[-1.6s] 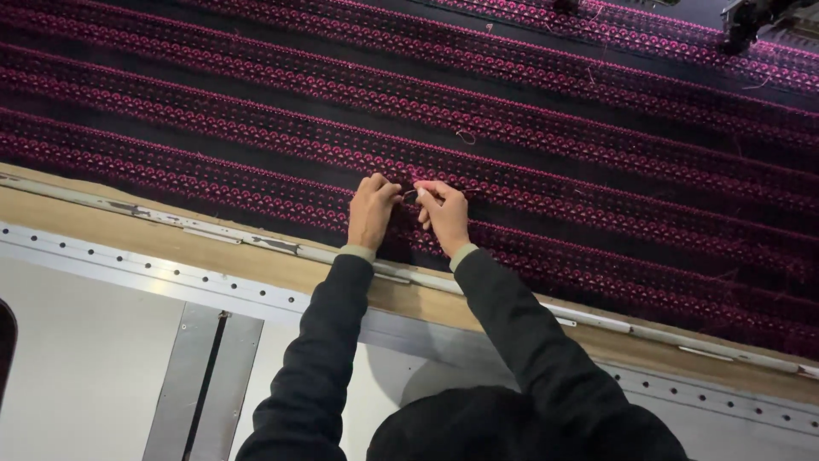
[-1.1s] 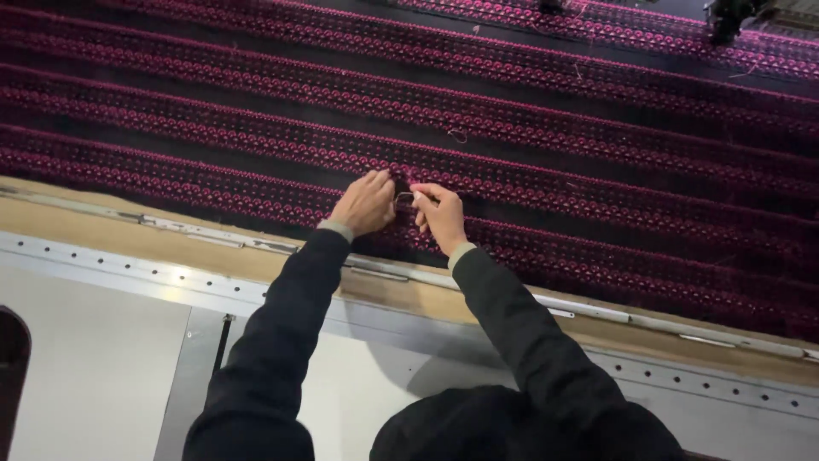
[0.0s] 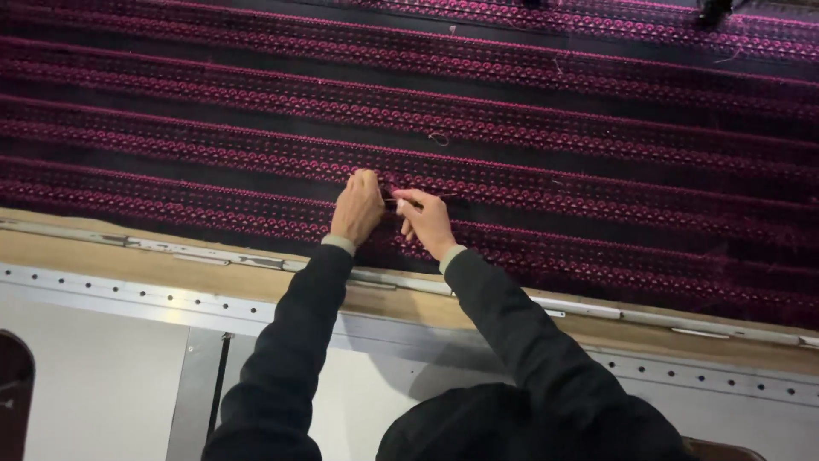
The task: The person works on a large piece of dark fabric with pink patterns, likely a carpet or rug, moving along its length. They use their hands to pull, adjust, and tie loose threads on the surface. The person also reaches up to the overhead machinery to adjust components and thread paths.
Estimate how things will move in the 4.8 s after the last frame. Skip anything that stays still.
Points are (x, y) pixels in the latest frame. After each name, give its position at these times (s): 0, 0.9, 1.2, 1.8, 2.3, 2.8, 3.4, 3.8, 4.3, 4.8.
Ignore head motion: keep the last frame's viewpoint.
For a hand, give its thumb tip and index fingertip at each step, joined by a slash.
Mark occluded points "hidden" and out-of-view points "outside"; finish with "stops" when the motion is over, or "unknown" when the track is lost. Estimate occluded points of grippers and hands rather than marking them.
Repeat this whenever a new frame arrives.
tuft of loose pink thread: (394, 193) (384, 195) (389, 201) (466, 208) (475, 205) (500, 226) (484, 221) (475, 228) (537, 256) (575, 272)
left hand: (377, 191)/(373, 185) (377, 200)/(381, 200) (383, 208)/(389, 206) (454, 217)/(460, 211) (451, 227)/(458, 201) (472, 238)/(486, 229) (474, 249)/(489, 213) (463, 249)/(472, 216) (535, 270)/(542, 242) (576, 282)/(573, 263)
right hand: (400, 201)/(396, 192) (390, 202)/(382, 192) (393, 208)/(388, 206) (470, 205)/(466, 207) (476, 209)/(475, 206) (506, 241)/(503, 218) (475, 232)/(476, 219) (470, 238)/(469, 231) (532, 264)/(532, 253) (575, 277)/(574, 264)

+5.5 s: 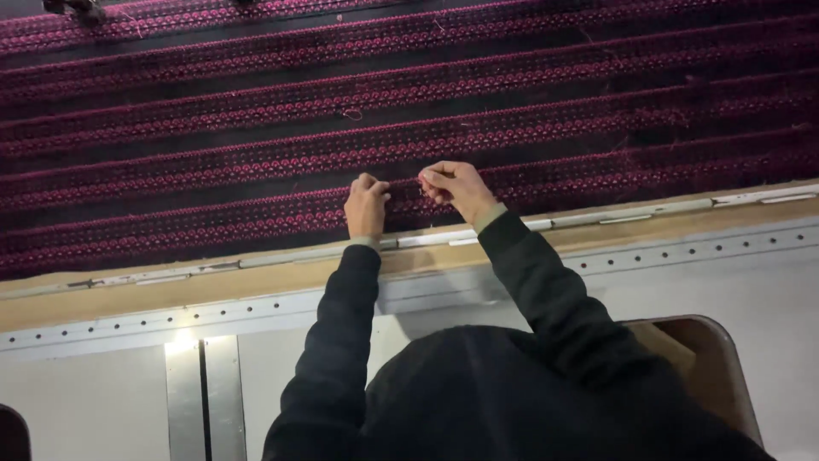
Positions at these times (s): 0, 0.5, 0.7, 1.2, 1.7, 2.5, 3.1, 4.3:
tuft of loose pink thread: (424, 179) (429, 178) (430, 181) (423, 174) (464, 176) hidden hidden hidden
left hand: (389, 193)/(387, 187) (380, 194)/(385, 181) (340, 203)/(344, 189) (428, 178)/(429, 174) (450, 174)/(453, 162) (537, 335)/(551, 320) outside outside
right hand: (422, 174)/(419, 173) (429, 175)/(426, 172) (431, 179)/(428, 176) (426, 174)/(426, 169) (472, 181)/(468, 181) (546, 333)/(555, 332) outside outside

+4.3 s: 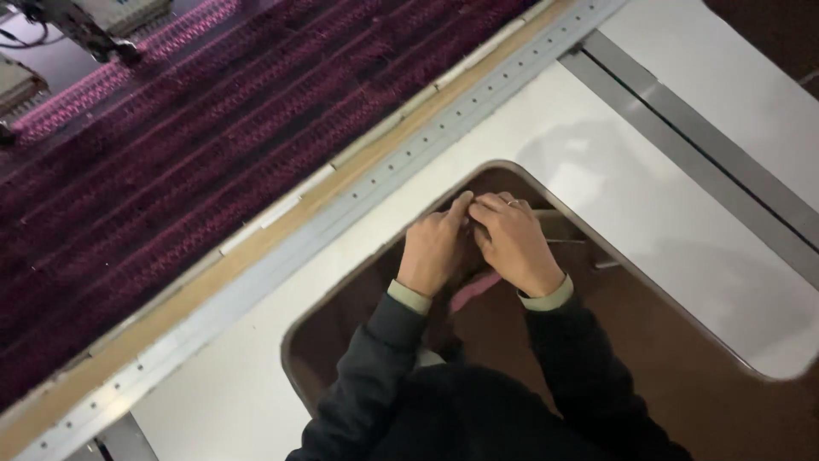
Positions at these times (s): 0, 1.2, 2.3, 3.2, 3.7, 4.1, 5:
left hand: (459, 226)/(468, 196) (270, 54)/(264, 53) (249, 51)/(241, 50) (251, 54)/(255, 56) (233, 36)/(233, 38) (243, 47)/(234, 45) (237, 54)/(229, 49)
right hand: (474, 229)/(470, 218) (335, 44)/(329, 25) (259, 43)/(263, 45) (252, 37)/(252, 32) stops

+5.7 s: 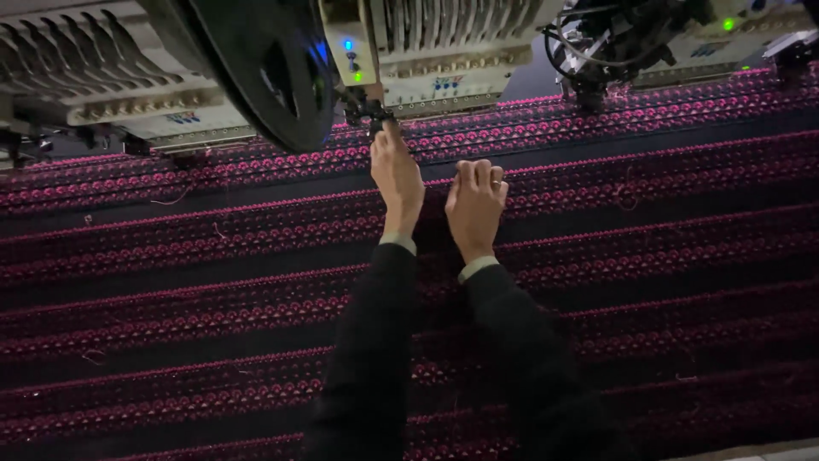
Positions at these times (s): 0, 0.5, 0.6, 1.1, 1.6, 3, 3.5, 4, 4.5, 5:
left hand: (398, 143)/(389, 124) (445, 164)/(435, 158) (435, 159)/(436, 167) (448, 160)/(441, 155) (396, 176)/(397, 170) (319, 158)/(319, 161) (369, 228)/(366, 225) (345, 179)/(336, 177) (325, 171)/(327, 169) (332, 181)/(325, 160)
right hand: (458, 179)/(459, 172) (463, 179)/(462, 171) (462, 182)/(462, 170) (463, 183)/(463, 169) (463, 182)/(464, 172) (395, 257)/(394, 229) (401, 255)/(402, 227) stops

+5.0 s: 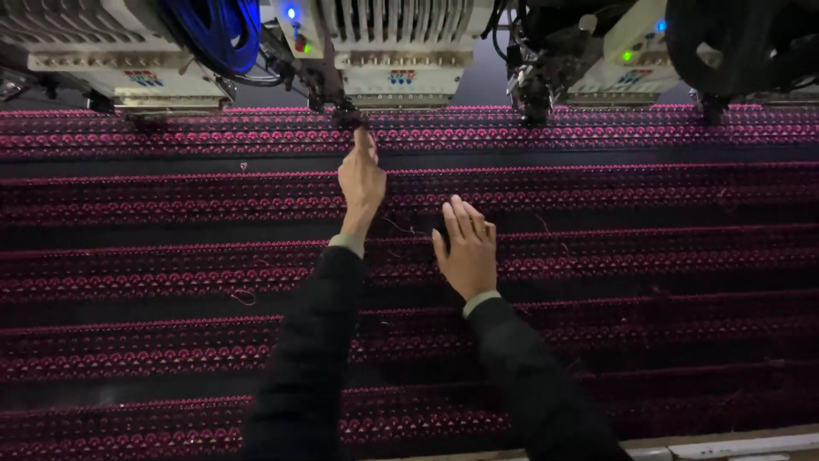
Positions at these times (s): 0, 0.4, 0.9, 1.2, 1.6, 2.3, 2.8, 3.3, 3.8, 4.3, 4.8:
left hand: (371, 158)/(367, 136) (401, 199)/(401, 185) (379, 171)/(377, 167) (383, 172)/(381, 167) (396, 156)/(396, 150) (394, 169)/(393, 164) (376, 147)/(380, 145) (373, 158)/(377, 162) (369, 147)/(370, 142) (388, 156)/(386, 158) (363, 137)/(376, 126)

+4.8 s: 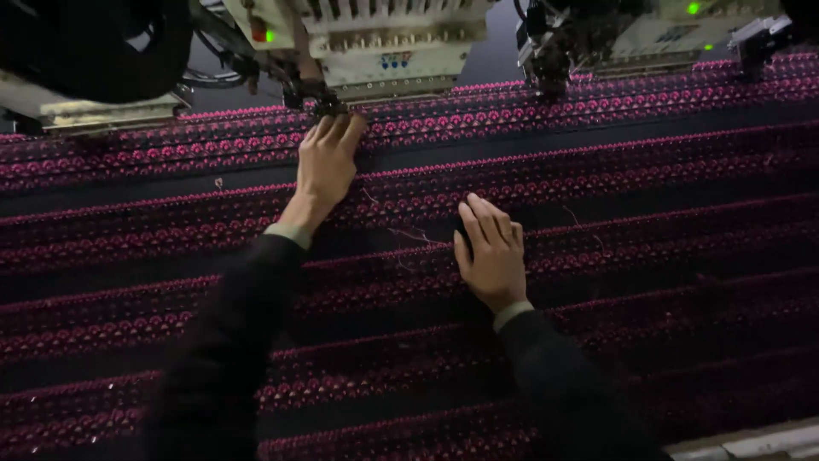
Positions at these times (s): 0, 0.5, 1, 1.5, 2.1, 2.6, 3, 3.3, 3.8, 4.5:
left hand: (351, 133)/(364, 118) (425, 268)/(443, 252) (546, 356)/(555, 318) (622, 327)/(627, 302) (553, 199)/(554, 191) (549, 192)/(545, 192) (555, 195)/(558, 189) (552, 211)/(556, 206) (566, 214)/(560, 213) (534, 255)/(543, 242)
right hand: (458, 232)/(459, 206) (459, 227)/(459, 203) (559, 307)/(560, 288) (596, 378)/(585, 353) (632, 365)/(643, 336) (620, 295)/(633, 282) (621, 280)/(631, 267) stops

